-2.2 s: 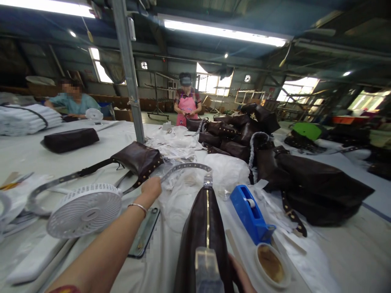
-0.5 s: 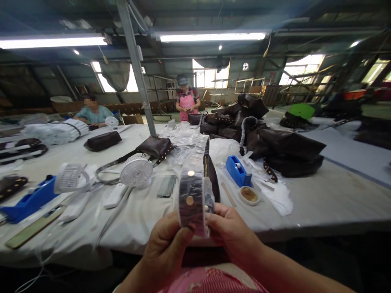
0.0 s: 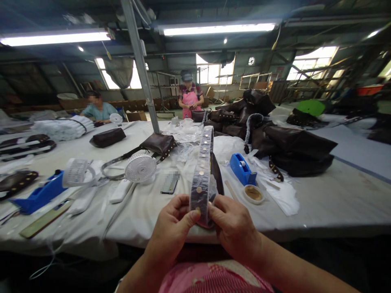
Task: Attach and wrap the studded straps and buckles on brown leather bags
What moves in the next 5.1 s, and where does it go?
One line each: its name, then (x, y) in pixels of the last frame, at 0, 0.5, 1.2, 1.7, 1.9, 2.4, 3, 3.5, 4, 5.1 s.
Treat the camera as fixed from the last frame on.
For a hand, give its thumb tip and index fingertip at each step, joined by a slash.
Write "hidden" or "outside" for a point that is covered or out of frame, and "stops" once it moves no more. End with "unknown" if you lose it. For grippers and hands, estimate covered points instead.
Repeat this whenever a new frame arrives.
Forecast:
studded strap in plastic sleeve: (202, 175) (206, 174) (205, 173) (205, 176) (206, 177) (199, 179) (201, 184) (197, 185) (201, 182) (200, 182)
left hand: (202, 212)/(201, 204) (204, 209)/(207, 215) (204, 217)/(209, 211) (206, 216)/(210, 216) (208, 224)/(214, 220) (201, 215)/(200, 223) (205, 217)/(208, 218) (195, 210)/(199, 218) (206, 211)/(208, 215) (192, 164)/(197, 175)
right hand: (210, 212)/(201, 212) (215, 206)/(205, 195) (203, 210)/(202, 215) (205, 224)/(199, 215) (205, 213)/(202, 216) (203, 221)/(203, 227) (200, 220)/(196, 217) (201, 220)/(200, 226) (202, 198)/(205, 208) (197, 175)/(199, 178)

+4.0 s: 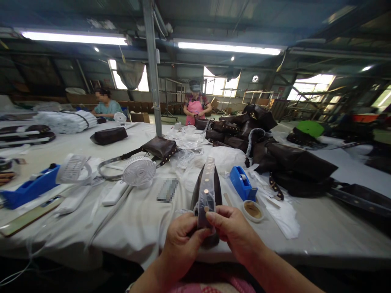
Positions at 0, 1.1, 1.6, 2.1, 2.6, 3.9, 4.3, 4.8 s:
brown leather bag: (214, 195) (214, 195) (214, 195) (214, 195) (214, 195) (202, 252) (213, 262) (212, 239)
studded strap in plastic sleeve: (206, 195) (204, 195) (203, 189) (202, 186) (204, 185) (181, 233) (199, 229) (208, 224)
left hand: (210, 228)/(211, 233) (198, 175)/(201, 186) (206, 179)/(206, 181) (202, 164)/(200, 175) (206, 175)/(204, 181) (183, 229)/(185, 231) (197, 233)/(202, 245) (204, 231)/(206, 232)
right hand: (207, 214)/(208, 224) (201, 186)/(202, 190) (207, 171)/(206, 181) (203, 179)/(202, 182) (207, 166)/(208, 173) (211, 190)/(214, 195) (209, 214)/(212, 222) (210, 215)/(213, 225)

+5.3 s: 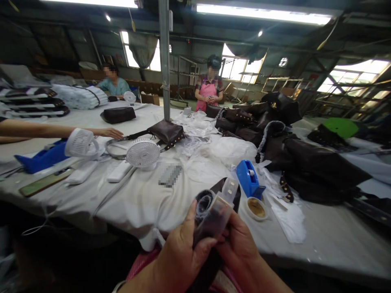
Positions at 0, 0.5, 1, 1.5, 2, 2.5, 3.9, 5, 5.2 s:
brown leather bag: (211, 248) (208, 250) (208, 249) (204, 246) (209, 246) (215, 248) (209, 247) (199, 229) (205, 220)
studded strap in plastic sleeve: (214, 218) (213, 215) (211, 214) (198, 215) (201, 217) (210, 218) (211, 218) (213, 222) (210, 217)
left hand: (208, 238)/(197, 203) (205, 230)/(202, 213) (204, 229)/(208, 225) (199, 221)/(201, 227) (199, 220)/(202, 229) (205, 222)/(210, 232) (208, 226)/(210, 239) (214, 236)/(213, 245) (209, 230)/(210, 240)
right hand: (221, 206)/(220, 214) (213, 214)/(218, 223) (212, 219)/(209, 228) (214, 222)/(214, 227) (216, 224)/(201, 211) (226, 223)/(209, 221) (228, 200)/(214, 217) (220, 213)/(221, 222) (222, 210)/(217, 219)

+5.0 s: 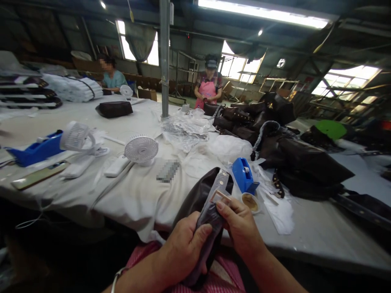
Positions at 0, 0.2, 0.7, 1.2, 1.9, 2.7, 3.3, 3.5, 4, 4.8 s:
brown leather bag: (197, 220) (204, 211) (208, 207) (207, 212) (209, 218) (185, 213) (180, 215) stops
studded strap in plastic sleeve: (211, 212) (208, 208) (206, 199) (202, 194) (202, 199) (195, 203) (193, 206) (197, 210) (200, 229) (197, 233)
small paper strip: hidden hidden (228, 187) (225, 196) (211, 218) (204, 224) (210, 218) (206, 219) (199, 231) (198, 230)
left hand: (211, 224)/(210, 233) (207, 218)/(207, 228) (205, 210)/(201, 224) (201, 204)/(199, 217) (201, 205)/(199, 209) (195, 208)/(193, 213) (193, 209)/(195, 213) (199, 214)/(199, 220) (201, 234)/(205, 238) (205, 237)/(208, 249)
right hand: (217, 203)/(217, 212) (219, 201)/(214, 209) (229, 195)/(230, 194) (230, 204)/(228, 204) (220, 224)/(223, 234) (204, 226)/(204, 230) (210, 234)/(204, 213) (210, 222)/(201, 225) (196, 224)/(196, 234) (198, 226)/(199, 237)

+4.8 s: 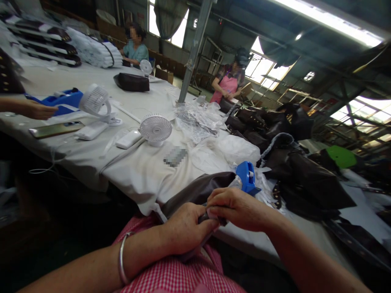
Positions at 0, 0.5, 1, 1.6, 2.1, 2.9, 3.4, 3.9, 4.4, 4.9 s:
brown leather bag: (195, 199) (196, 200) (200, 200) (201, 198) (206, 201) hidden hidden (221, 201) (211, 195) (203, 193)
studded strap in plastic sleeve: (209, 216) (213, 224) (215, 226) (209, 227) (215, 217) hidden hidden (226, 205) (226, 203) (220, 205)
small paper strip: (211, 215) (215, 226) (218, 230) (211, 215) (218, 220) hidden hidden (223, 208) (223, 204) (218, 206)
piece of clear tape: hidden hidden hidden hidden hidden hidden (262, 193) (263, 197) (227, 208) (221, 209)
left hand: (217, 222)/(217, 233) (219, 218)/(215, 233) (221, 224)/(216, 235) (218, 217)/(215, 229) (219, 213)/(217, 224) unknown
right hand: (212, 211)/(211, 220) (213, 212)/(213, 219) (220, 217)/(222, 226) (215, 232)/(208, 216) (221, 224)/(211, 214) unknown

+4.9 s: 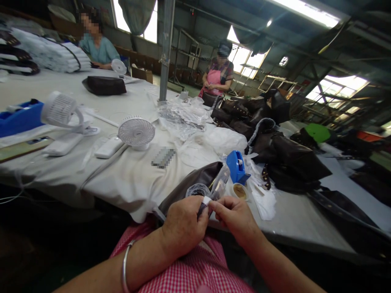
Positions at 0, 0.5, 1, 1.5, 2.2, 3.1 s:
brown leather bag: (189, 191) (190, 191) (190, 189) (192, 190) (198, 198) (202, 200)
studded strap in plastic sleeve: (208, 199) (207, 200) (207, 200) (206, 197) (204, 195) (202, 187)
small paper strip: (206, 201) (206, 201) (205, 200) (204, 196) (203, 193) (201, 186)
piece of clear tape: (209, 203) (209, 204) (208, 202) (207, 200) (205, 195) (203, 188)
left hand: (205, 208)/(206, 212) (206, 207)/(206, 212) (206, 207)/(206, 211) (205, 201)/(205, 207) (205, 195)/(206, 198) (202, 187)/(202, 196)
right hand: (209, 201)/(214, 213) (209, 202)/(214, 214) (209, 200)/(214, 212) (209, 201)/(214, 199) (209, 196)/(216, 193) (210, 191)/(208, 201)

